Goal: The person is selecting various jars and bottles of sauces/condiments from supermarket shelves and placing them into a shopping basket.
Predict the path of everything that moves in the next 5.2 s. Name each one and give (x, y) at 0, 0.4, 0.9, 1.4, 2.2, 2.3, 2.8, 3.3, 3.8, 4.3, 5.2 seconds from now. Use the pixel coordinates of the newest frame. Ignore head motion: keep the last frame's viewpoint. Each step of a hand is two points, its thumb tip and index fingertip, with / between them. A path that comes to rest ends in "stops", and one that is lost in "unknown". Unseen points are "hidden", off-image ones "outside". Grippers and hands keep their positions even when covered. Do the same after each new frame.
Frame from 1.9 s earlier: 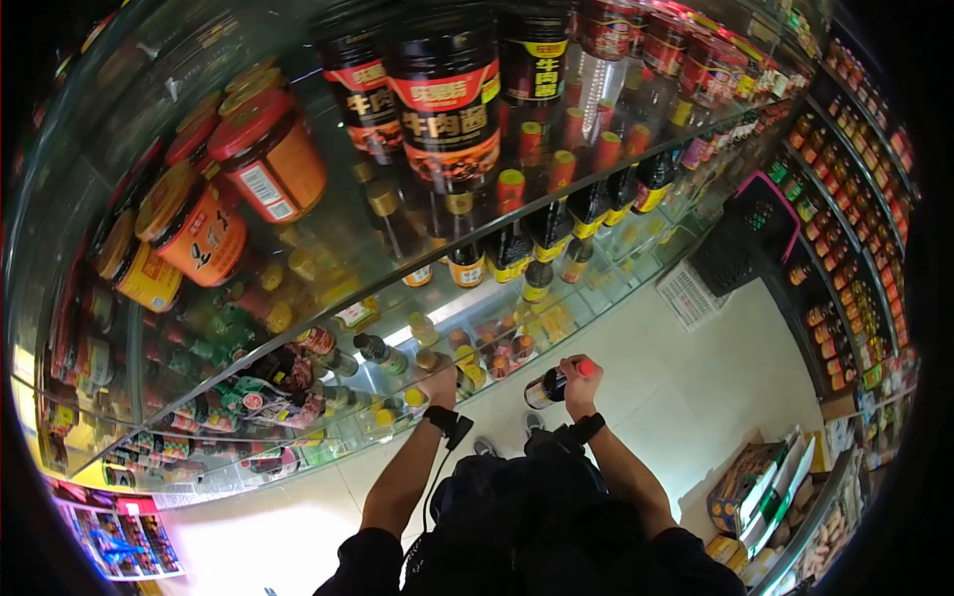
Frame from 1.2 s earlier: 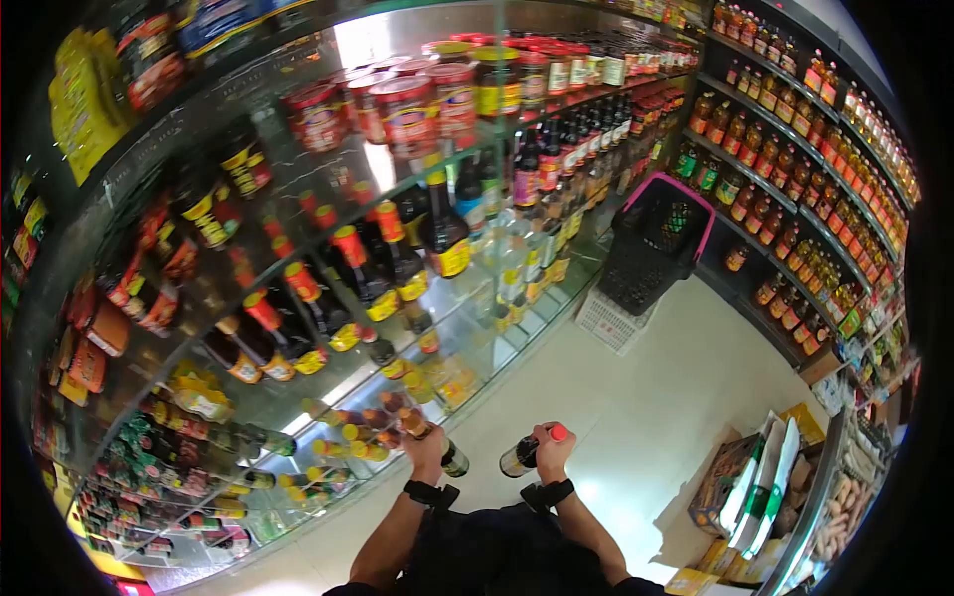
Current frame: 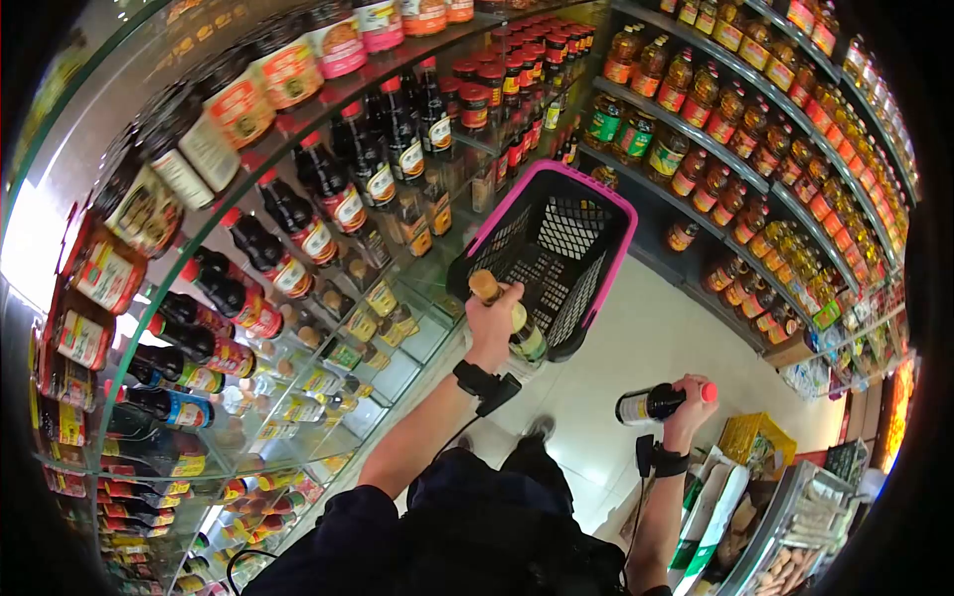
gold-capped bottle with green label: (513, 322) (542, 243) (498, 254) (487, 288) (477, 293) (478, 294) (478, 297) (493, 302) stops
red-capped dark bottle with pale label: (656, 404) (628, 252) (559, 240) (523, 259) (494, 278) (493, 278) (490, 284) (492, 283) (509, 286) stops
left hand: (518, 284)/(511, 287) (539, 209)/(536, 219) (505, 227)/(502, 239) (490, 265)/(488, 281) (484, 273)/(473, 281) (484, 275)/(472, 283) (488, 280)/(471, 286) (502, 292)/(499, 302) (525, 241)/(525, 248) (544, 287)/(549, 287) (379, 117)/(356, 117)
right hand: (688, 376)/(687, 376) (640, 214)/(640, 216) (551, 211)/(556, 216) (516, 235)/(519, 234) (493, 257)/(491, 251) (492, 257)/(491, 250) (492, 265)/(491, 256) (497, 270)/(498, 251) (539, 212)/(537, 211) (570, 278)/(569, 276) (394, 92)/(396, 78)

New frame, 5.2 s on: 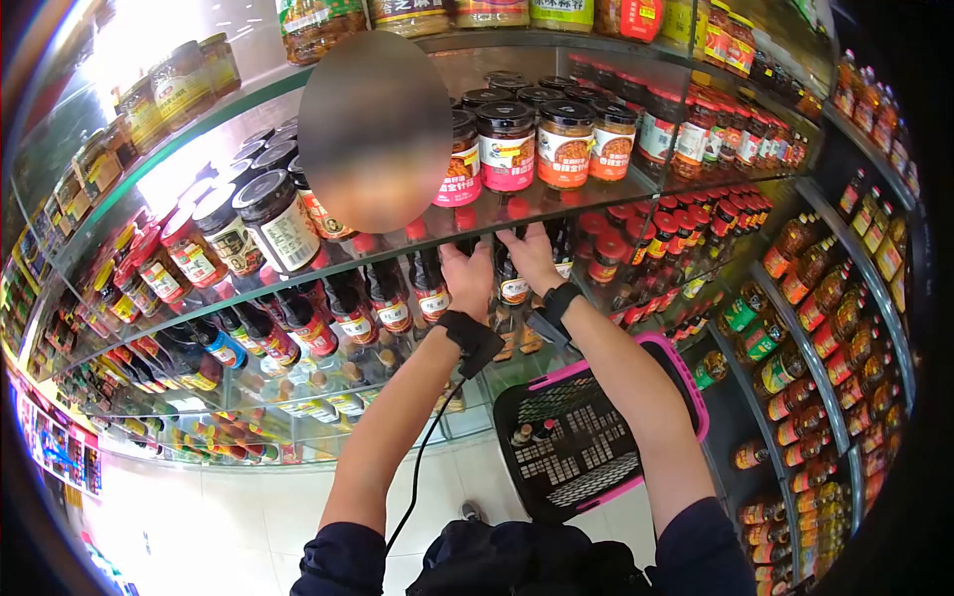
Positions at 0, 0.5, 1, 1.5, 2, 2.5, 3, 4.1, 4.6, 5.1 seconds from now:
red-capped vinegar bottle with black label: (468, 273) (465, 273) (493, 298) (557, 375) (561, 416) (549, 422) (547, 423) (547, 411) (552, 403) (562, 412)
red-capped vinegar bottle with black label: (513, 268) (506, 270) (546, 311) (613, 395) (596, 408) (579, 417) (568, 414) (569, 401) (571, 395) (592, 388)
left hand: (477, 241)/(460, 228) (487, 225)/(470, 224) (509, 250)/(497, 253) (590, 336)/(582, 334) (604, 382)/(595, 386) (581, 389)/(574, 386) (574, 396)/(565, 391) (564, 400)/(555, 392) (568, 397)/(553, 390) (583, 420)/(578, 418)
right hand: (500, 225)/(513, 209) (502, 224)/(513, 212) (552, 270)/(566, 259) (624, 358)/(634, 350) (624, 379)/(631, 370) (595, 387)/(599, 379) (580, 388)/(583, 379) (575, 389)/(576, 379) (574, 392)/(578, 378) (615, 387)/(620, 374)

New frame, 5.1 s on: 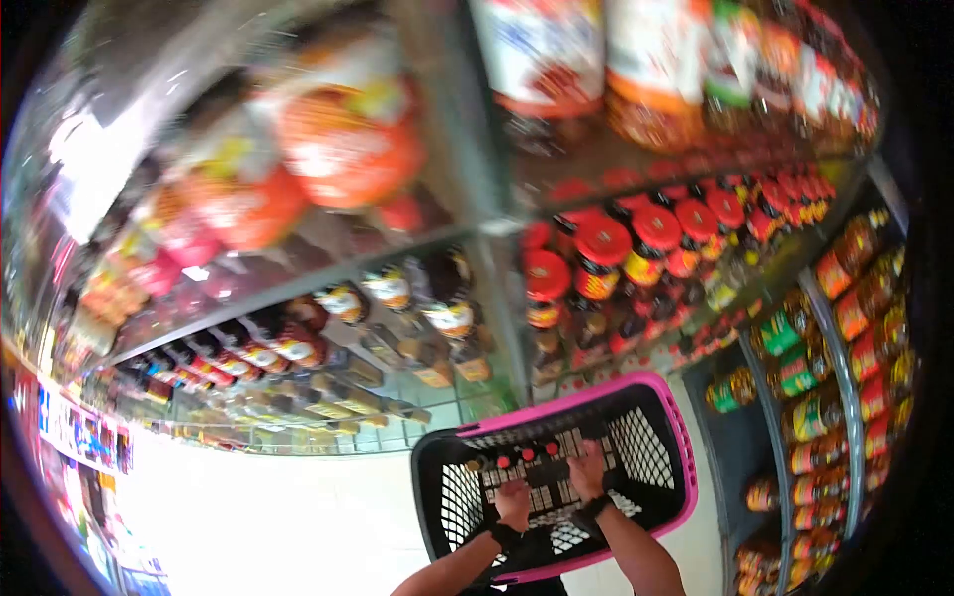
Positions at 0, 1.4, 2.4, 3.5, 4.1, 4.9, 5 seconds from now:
red-capped vinegar bottle with maroon label: hidden (204, 374) (273, 465) (577, 440) (568, 433) (563, 421) (562, 422)
red-capped vinegar bottle with maroon label: hidden (241, 366) (361, 500) (613, 428) (598, 423) (585, 415) (584, 415)
left hand: (525, 485)/(522, 480) (207, 320)/(202, 312) (271, 402)/(277, 406) (591, 429)/(584, 431) (578, 424)/(574, 422) (573, 416)/(566, 411) (573, 418)/(563, 412)
right hand: (569, 457)/(583, 439) (218, 320)/(232, 295) (350, 454)/(368, 435) (605, 422)/(614, 418) (592, 420)/(597, 410) (581, 414)/(584, 405) (580, 415)/(584, 405)

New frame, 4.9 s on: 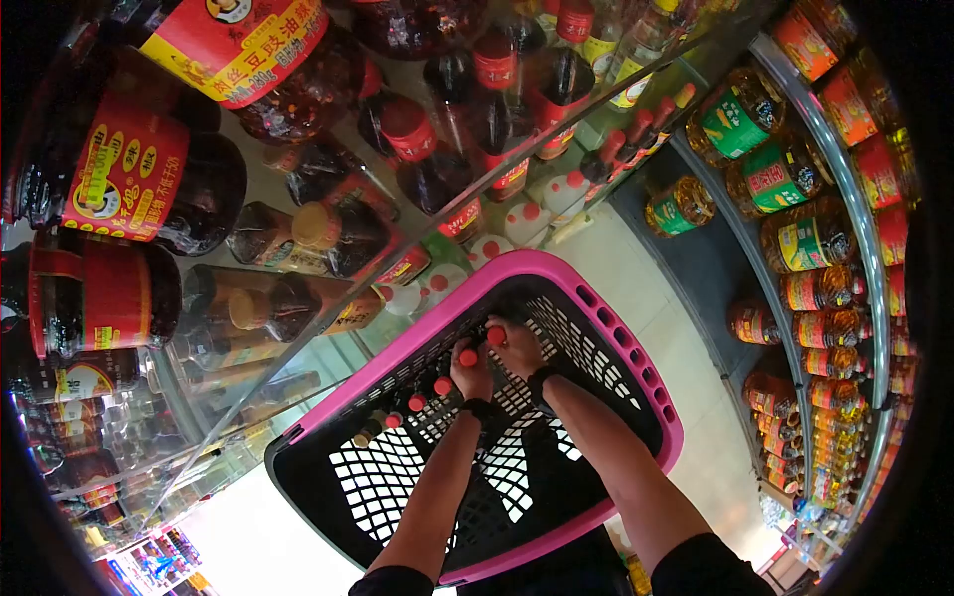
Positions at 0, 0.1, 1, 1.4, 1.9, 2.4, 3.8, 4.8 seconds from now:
red-capped vinegar bottle with maroon label: (470, 358) (469, 358) (495, 364) stops
red-capped vinegar bottle with maroon label: (498, 338) (497, 338) (525, 341) stops
red-capped dark bottle with red label: (103, 509) (103, 509) (103, 509) (103, 509) (103, 509) (103, 503) (324, 589) (395, 455)
red-capped vinegar bottle with maroon label: (101, 497) (101, 497) (101, 497) (101, 497) (101, 497) (102, 497) outside (445, 444)
left hand: (484, 341)/(471, 336) (485, 344)/(468, 337) (469, 448)/(460, 436) (286, 592)/(292, 585) unknown
right hand: (491, 340)/(492, 323) (491, 341)/(492, 324) (511, 437)/(521, 413) outside unknown

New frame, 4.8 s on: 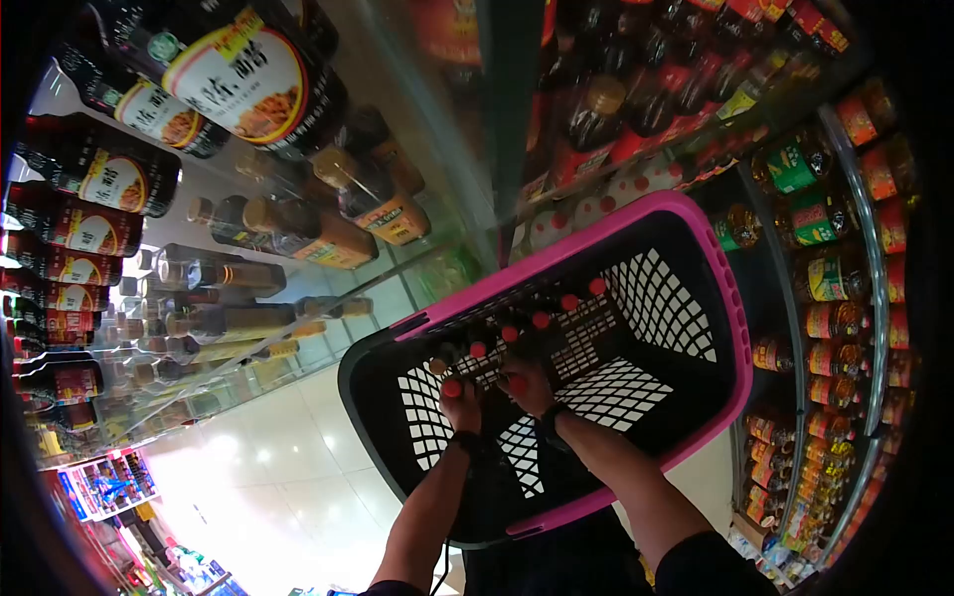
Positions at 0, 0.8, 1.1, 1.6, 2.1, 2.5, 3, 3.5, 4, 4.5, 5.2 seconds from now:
red-capped vinegar bottle with maroon label: (517, 383) (494, 377) stops
red-capped dark bottle with green label: (69, 386) (69, 386) (69, 386) (69, 386) (69, 386) (69, 386) (69, 386) (69, 386) (69, 386) (69, 388) (88, 461)
red-capped dark bottle with purple label: (71, 403) (71, 403) (71, 403) (71, 403) (71, 403) (71, 403) (71, 403) (71, 403) (70, 397) (69, 406) (106, 504)
left hand: (469, 377)/(466, 376) (468, 372)/(460, 366) (470, 379)/(460, 373) (469, 378)/(453, 370) (467, 398)/(463, 400) (483, 475)/(492, 470) (397, 547)/(414, 540) (90, 500)/(92, 493) unknown
right hand: (499, 381)/(506, 368) (479, 376)/(484, 361) (478, 378)/(482, 358) (482, 374)/(491, 352) (521, 395)/(518, 372) (550, 439)/(549, 426) (547, 500)/(564, 470) (181, 585)/(138, 575) unknown

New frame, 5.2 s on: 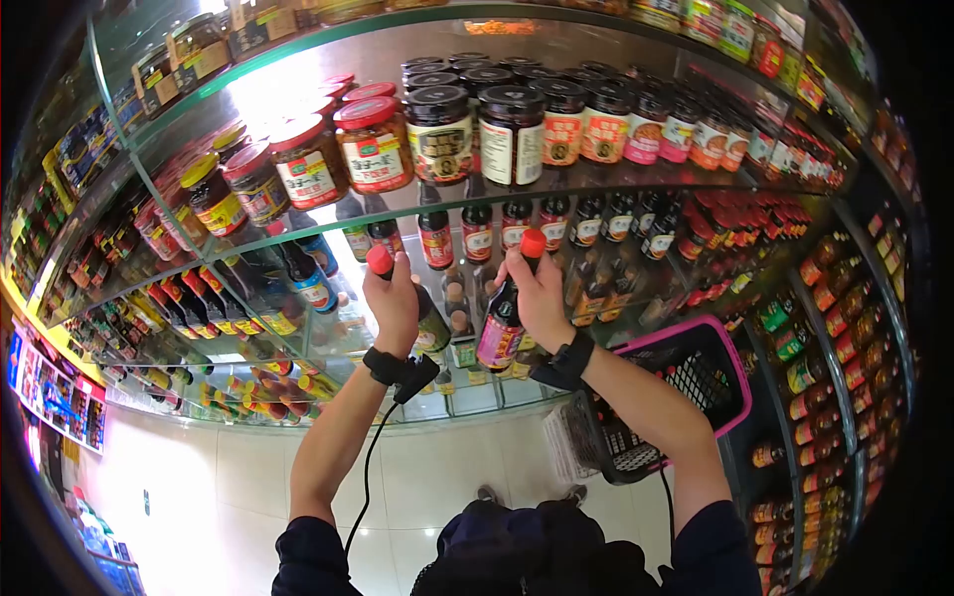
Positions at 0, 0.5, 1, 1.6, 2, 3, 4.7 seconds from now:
red-capped dark bottle with green label: (416, 308) (570, 336) (662, 372) (623, 394) (622, 398) (614, 395) (620, 390)
red-capped dark bottle with purple label: (505, 316) (665, 345) (702, 364) (656, 374) (648, 379) (637, 384) (646, 374)
left hand: (400, 250)/(404, 258) (596, 280)/(595, 290) (687, 336)/(684, 340) (647, 375)/(642, 374) (643, 380)/(636, 377) (629, 384)/(622, 377) (604, 387)/(612, 395)
right hand: (512, 250)/(509, 257) (687, 293)/(683, 302) (713, 337)/(712, 334) (658, 362)/(660, 358) (649, 371)/(653, 365) (636, 379)/(637, 371) (649, 382)/(649, 375)

